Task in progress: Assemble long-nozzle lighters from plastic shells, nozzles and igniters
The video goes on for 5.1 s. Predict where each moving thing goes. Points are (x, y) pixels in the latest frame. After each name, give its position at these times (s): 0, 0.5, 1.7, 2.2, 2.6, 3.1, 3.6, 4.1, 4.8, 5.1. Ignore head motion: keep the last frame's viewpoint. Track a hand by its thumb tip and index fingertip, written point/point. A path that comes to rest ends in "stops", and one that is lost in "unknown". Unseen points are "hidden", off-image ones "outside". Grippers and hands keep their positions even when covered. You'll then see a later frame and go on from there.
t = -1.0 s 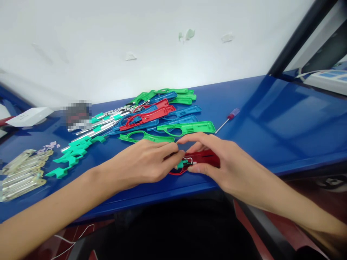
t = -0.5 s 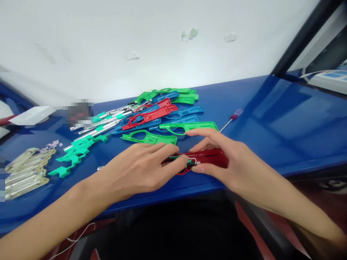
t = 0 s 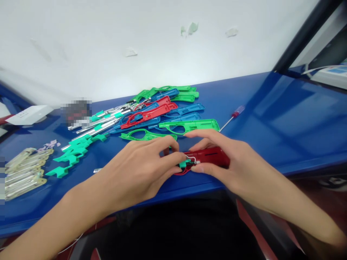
red lighter shell half: (203, 158) (203, 158) (203, 161) (206, 159) (206, 158) (205, 158) (187, 168) stops
teal plastic trigger: (183, 164) (182, 163) (180, 166) (179, 167) (180, 168) (174, 168) (167, 167) (165, 160) (162, 161) (153, 154)
long metal nozzle with teal collar: (98, 171) hidden (99, 181) (98, 182) (100, 180) (96, 175) stops
black igniter with white wire: (192, 164) (192, 163) (189, 164) (187, 163) (188, 164) (187, 163) (183, 162) (177, 160) (179, 159) (181, 158)
left hand: (177, 166)/(182, 163) (178, 166)/(187, 165) (175, 170)/(184, 166) (173, 171)/(185, 164) (177, 168)/(184, 167) (173, 172)/(179, 168) (166, 172)/(172, 168) (164, 164)/(172, 157) (162, 169)/(175, 150) (152, 157)/(164, 142)
right hand: (192, 165)/(186, 138) (192, 167)/(185, 139) (187, 164)/(188, 167) (190, 161)/(190, 165) (189, 160)/(192, 164) (189, 160)/(191, 164) (188, 153)/(193, 162) (180, 153)/(185, 160) (181, 154)/(181, 149) (186, 155)/(181, 156)

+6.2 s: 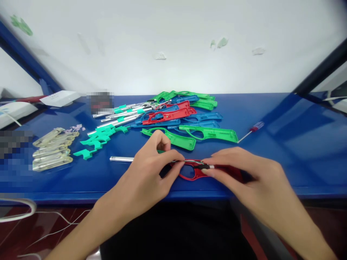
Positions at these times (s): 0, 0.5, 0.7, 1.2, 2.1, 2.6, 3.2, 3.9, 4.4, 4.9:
teal plastic trigger: (160, 152) (163, 154) (164, 155) (164, 155) (169, 160) (175, 164) (182, 168) (173, 167) (168, 167) (169, 166)
long metal nozzle with teal collar: (127, 160) (129, 159) (129, 159) (130, 158) (132, 158) (137, 154) (138, 154) (135, 153) (131, 153) (131, 154)
left hand: (178, 158)/(186, 163) (183, 165)/(187, 167) (183, 166)/(188, 167) (184, 166)/(188, 165) (185, 168)/(193, 170) (193, 169)/(199, 167) (194, 168)/(197, 170) (189, 165)/(195, 162) (176, 160)/(181, 161) (178, 162)/(186, 163)
right hand: (206, 168)/(203, 163) (211, 169)/(203, 167) (201, 175)/(197, 163) (212, 173)/(204, 166) (214, 175)/(206, 173) (219, 180)/(206, 173) (215, 175)/(206, 172) stops

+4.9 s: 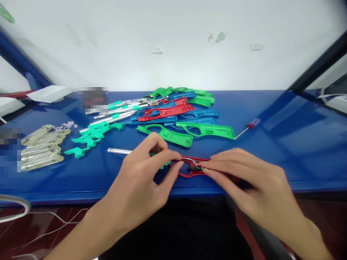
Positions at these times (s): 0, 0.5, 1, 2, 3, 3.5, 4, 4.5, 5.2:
teal plastic trigger: (165, 164) (179, 160) (175, 160) (179, 163) (181, 163) stops
long metal nozzle with teal collar: (125, 152) (127, 149) (125, 147) (130, 146) (121, 147) (116, 147) (117, 148) (118, 148) (121, 148)
left hand: (174, 159)/(182, 160) (181, 160)/(189, 158) (177, 162)/(191, 152) (182, 166)/(195, 164) (186, 164)/(188, 160) (185, 164)/(186, 160) unknown
right hand: (211, 171)/(202, 169) (202, 171)/(198, 168) (198, 166)/(199, 168) (202, 161)/(204, 165) (198, 167)/(199, 166) (200, 166)/(200, 166) (199, 172)/(199, 168) (197, 173)/(199, 168) (197, 175)/(199, 169)

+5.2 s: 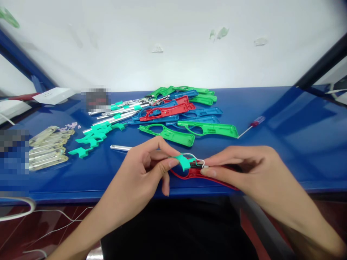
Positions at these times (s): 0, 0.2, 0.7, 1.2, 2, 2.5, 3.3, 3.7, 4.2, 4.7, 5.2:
teal plastic trigger: (184, 162) (184, 163) (185, 166) (185, 167) (187, 164) (187, 167) (188, 172) (189, 180) (189, 180) (189, 176) (189, 173)
black igniter with white wire: (199, 165) (199, 165) (199, 167) (197, 168) (199, 165) (200, 166) (203, 173) (207, 183) (206, 183) (206, 184) (205, 176)
left hand: (180, 157)/(177, 162) (180, 157)/(177, 163) (179, 159)/(177, 165) (180, 158)/(179, 166) (182, 158)/(185, 164) (191, 165)/(185, 169) (189, 174)/(183, 174) (190, 179)/(185, 182) (182, 177)/(183, 180) unknown
right hand: (199, 174)/(201, 169) (200, 172)/(201, 170) (201, 175)/(201, 171) (199, 177)/(200, 172) (203, 171)/(205, 167) (203, 171)/(204, 166) (207, 187)/(210, 177) (206, 198)/(216, 187) (205, 193)/(217, 190) (204, 186)/(218, 192) (207, 182)/(212, 184)

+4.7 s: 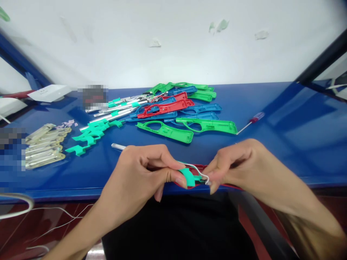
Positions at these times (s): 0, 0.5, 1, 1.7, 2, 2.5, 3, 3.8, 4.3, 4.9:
teal plastic trigger: (187, 173) (187, 169) (189, 167) (189, 164) (190, 165) (190, 163) stops
long metal nozzle with teal collar: (120, 147) (121, 147) (133, 147) (135, 146) (136, 144) (133, 142) stops
black igniter with white wire: (204, 180) (202, 173) (201, 169) (200, 168) (200, 168) (201, 169) (200, 166) stops
right hand: (202, 183)/(215, 188) (205, 179)/(209, 180) (202, 171)/(206, 176) (208, 174)/(203, 176) (207, 175)/(205, 176) (208, 174)/(204, 173) (210, 171)/(204, 171) (209, 171)/(205, 173) (208, 170)/(203, 173) (208, 169)/(202, 172)

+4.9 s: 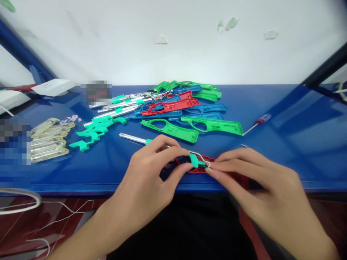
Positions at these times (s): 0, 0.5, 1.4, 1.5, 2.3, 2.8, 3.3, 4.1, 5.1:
red lighter shell half: (202, 168) (211, 168) (218, 170) (219, 170) (216, 168) (214, 167) (204, 166) stops
long metal nozzle with teal collar: (139, 140) (141, 139) (146, 145) (147, 145) (131, 146) (125, 146) (125, 150) stops
left hand: (186, 161)/(193, 157) (189, 167)/(193, 156) (193, 170)/(198, 178) (192, 170)/(198, 178) (184, 165)/(190, 148) (179, 157)/(185, 149) (178, 158)/(184, 154) (179, 159)/(183, 157) (179, 159)/(183, 160)
right hand: (214, 169)/(208, 171) (213, 175)/(213, 169) (216, 175)/(210, 165) (215, 174)/(209, 164) (216, 175)/(210, 162) (215, 177)/(211, 154) (207, 169)/(198, 162) stops

